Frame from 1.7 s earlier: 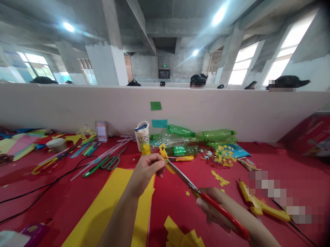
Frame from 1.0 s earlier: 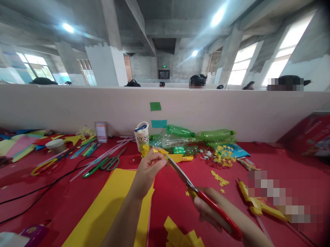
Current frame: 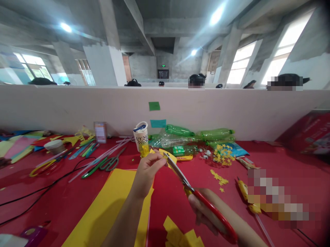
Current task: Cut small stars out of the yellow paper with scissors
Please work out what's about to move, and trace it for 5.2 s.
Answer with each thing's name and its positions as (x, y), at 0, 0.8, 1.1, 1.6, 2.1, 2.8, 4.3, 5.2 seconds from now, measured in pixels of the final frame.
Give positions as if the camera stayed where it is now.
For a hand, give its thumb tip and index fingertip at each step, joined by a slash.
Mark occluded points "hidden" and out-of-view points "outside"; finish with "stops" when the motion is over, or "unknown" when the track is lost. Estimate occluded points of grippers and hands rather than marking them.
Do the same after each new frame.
red-handled scissors: (191, 189) (220, 176) (225, 178) (209, 185) (198, 189) (192, 208) stops
yellow paper strip with star cutouts: (166, 154) (196, 177) (201, 179) (185, 188) (181, 186) (160, 173) stops
small yellow paper star: hidden (183, 184) hidden hidden hidden (187, 194) stops
left hand: (165, 159)/(164, 168) (183, 184)/(183, 193) (189, 196)/(188, 200) (192, 195)/(192, 202) (188, 196)/(187, 201) (167, 182)/(167, 183) stops
right hand: (188, 194)/(198, 208) (209, 179)/(216, 193) (212, 180)/(218, 193) (198, 190)/(204, 204) (187, 196)/(193, 205) (188, 225)/(200, 226) (187, 218)/(198, 229) (188, 217)/(198, 229)

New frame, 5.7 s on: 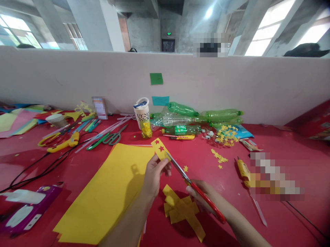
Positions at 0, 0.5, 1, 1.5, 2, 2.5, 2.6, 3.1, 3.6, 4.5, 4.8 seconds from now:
yellow paper strip with star cutouts: (161, 150) (159, 158) (159, 159) (159, 159) (158, 152) (163, 144) (163, 144) (164, 146) stops
left hand: (167, 158)/(168, 159) (168, 160)/(170, 164) (167, 160)/(170, 167) (167, 159)/(170, 166) (164, 157)/(165, 160) (165, 156)/(165, 155) (165, 156)/(165, 155) (164, 155)/(164, 158) stops

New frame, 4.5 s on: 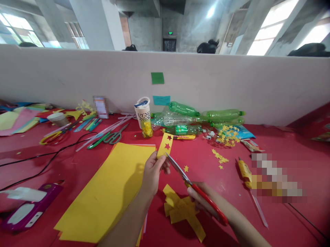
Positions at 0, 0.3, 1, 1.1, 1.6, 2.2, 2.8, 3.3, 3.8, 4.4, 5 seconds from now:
yellow paper strip with star cutouts: (165, 145) (166, 146) (166, 147) (165, 147) (163, 148) (164, 148) (163, 149) (166, 148) (169, 147) (170, 149) (172, 152)

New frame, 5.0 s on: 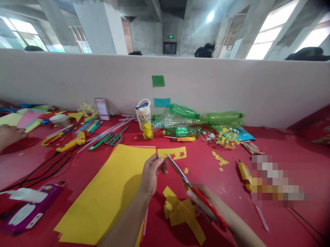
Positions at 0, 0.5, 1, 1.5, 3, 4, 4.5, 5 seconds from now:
left hand: (164, 158)/(165, 162) (164, 159)/(165, 163) (164, 159)/(165, 163) (164, 160)/(165, 164) (164, 160)/(166, 167) (167, 162)/(169, 170) (166, 162)/(167, 169) (164, 158)/(165, 163)

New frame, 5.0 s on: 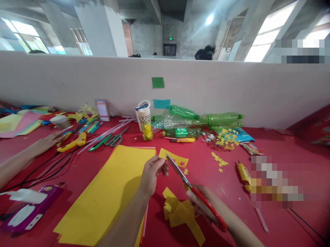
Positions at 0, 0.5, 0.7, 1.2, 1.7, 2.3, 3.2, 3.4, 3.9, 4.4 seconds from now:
yellow paper strip with star cutouts: (174, 158) (169, 162) (169, 162) (169, 164) (168, 165) (170, 162) (173, 161) (174, 161) (174, 162) (166, 157)
right hand: (185, 190)/(193, 203) (187, 196)/(196, 205) (187, 196)/(197, 204) (187, 197)/(198, 207) (187, 199)/(200, 207) (186, 197)/(197, 205) (184, 193)/(192, 205) stops

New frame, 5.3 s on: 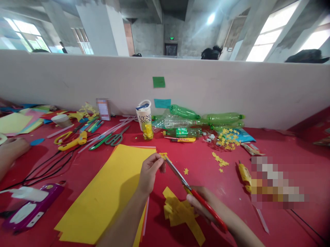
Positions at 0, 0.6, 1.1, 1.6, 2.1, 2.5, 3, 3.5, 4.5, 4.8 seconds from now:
yellow paper strip with star cutouts: (163, 156) (164, 156) (165, 156) (164, 156) (163, 157) (164, 157) (169, 163) (170, 165) stops
left hand: (163, 159)/(164, 162) (164, 159)/(165, 165) (164, 159)/(165, 165) (164, 159)/(163, 165) (164, 160)/(163, 166) (163, 159)/(163, 165) (164, 160)/(165, 169) (165, 162)/(163, 171) stops

